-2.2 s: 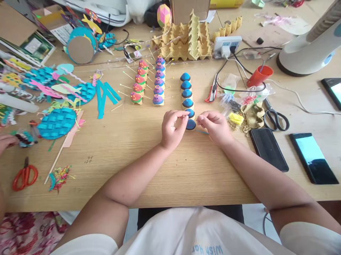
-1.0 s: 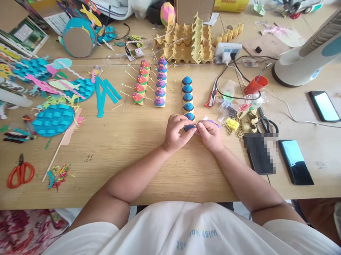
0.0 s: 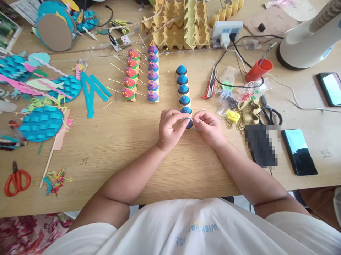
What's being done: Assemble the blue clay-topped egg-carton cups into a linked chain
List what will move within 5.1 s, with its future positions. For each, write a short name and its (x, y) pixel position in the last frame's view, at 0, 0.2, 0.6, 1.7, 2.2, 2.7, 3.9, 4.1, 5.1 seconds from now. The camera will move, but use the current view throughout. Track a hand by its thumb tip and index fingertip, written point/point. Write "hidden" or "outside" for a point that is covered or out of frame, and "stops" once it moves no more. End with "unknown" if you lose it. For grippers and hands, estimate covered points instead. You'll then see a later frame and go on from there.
left hand: (188, 119)/(189, 116) (186, 117)/(186, 115) (186, 117)/(186, 115) (194, 124)/(193, 123) (192, 122)/(192, 121) (192, 122)/(192, 120) (190, 121)/(191, 120) (191, 121)/(191, 120) (184, 129)/(188, 117)
right hand: (194, 119)/(194, 120) (197, 115)/(197, 123) (193, 120)/(193, 120) (193, 120)/(196, 132) (193, 122)/(194, 124) stops

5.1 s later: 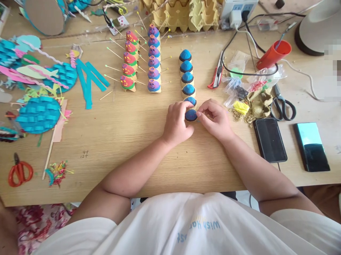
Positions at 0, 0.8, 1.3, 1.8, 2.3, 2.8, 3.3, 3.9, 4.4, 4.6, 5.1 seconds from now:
left hand: (188, 122)/(193, 108) (187, 117)/(191, 105) stops
right hand: (195, 112)/(198, 116) (196, 116)/(199, 119) (196, 115)/(198, 119) (194, 116)/(199, 119) (202, 115)/(200, 114) (197, 117)/(199, 110) stops

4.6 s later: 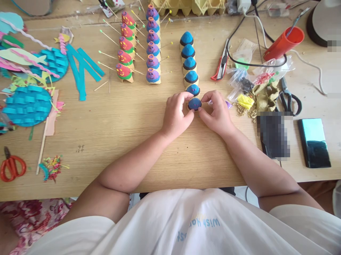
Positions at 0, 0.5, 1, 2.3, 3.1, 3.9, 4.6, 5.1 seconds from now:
small clear plastic bag of purple pieces: (228, 104) (228, 104) (228, 104) (228, 104) (228, 104) (218, 102) (228, 97) (220, 86)
left hand: (190, 109)/(192, 97) (190, 109)/(192, 97) (190, 111)/(192, 97) (190, 110)/(192, 97) (189, 107)/(190, 96) (186, 102)/(185, 91) (185, 100)/(185, 91) (197, 102)/(197, 99)
right hand: (201, 109)/(202, 104) (200, 110)/(202, 103) (203, 111)/(203, 104) (202, 111)/(201, 104) (182, 254)/outside (212, 104)/(220, 100) (225, 92)/(225, 95) (228, 92)/(225, 93)

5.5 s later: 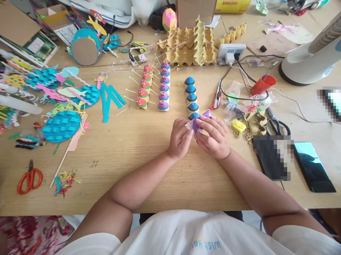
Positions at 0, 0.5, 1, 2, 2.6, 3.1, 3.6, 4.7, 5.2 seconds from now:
small clear plastic bag of purple pieces: (199, 123) (199, 131) (201, 130) (201, 129) (207, 125) (205, 130) (203, 131) (200, 126) (200, 126)
right hand: (194, 135)/(196, 136) (190, 141)/(193, 117) (192, 139)/(196, 116) (192, 137)/(195, 117) (194, 137)/(203, 132) (200, 132)/(203, 135) (197, 137)/(198, 135) (197, 128)/(198, 115) (197, 128)/(197, 115)

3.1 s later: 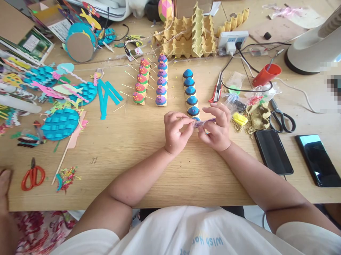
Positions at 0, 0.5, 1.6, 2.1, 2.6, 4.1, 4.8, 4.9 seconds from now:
small clear plastic bag of purple pieces: (204, 123) (202, 124) (199, 119) (198, 120) (199, 118) (201, 122) stops
right hand: (199, 126)/(203, 129) (196, 131)/(197, 129) (196, 122)/(196, 109) (197, 122)/(195, 109) (197, 121)/(197, 108) (203, 122)/(202, 119) stops

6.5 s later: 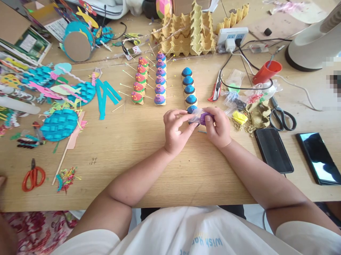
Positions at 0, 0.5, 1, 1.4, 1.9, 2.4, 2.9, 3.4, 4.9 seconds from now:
left hand: (196, 122)/(194, 116) (198, 125)/(196, 122) (197, 123)/(194, 122) (195, 121)/(192, 118) (194, 124)/(195, 122) (187, 123)/(194, 119) (190, 121)/(194, 117) (196, 123)/(197, 117) (186, 115)/(189, 120)
right hand: (206, 117)/(200, 111) (206, 118)/(200, 109) (203, 119)/(198, 111) (197, 123)/(197, 115) (197, 126)/(195, 122) (197, 123)/(196, 121) (199, 124)/(196, 128) (200, 125)/(199, 129) (199, 119)/(196, 114)

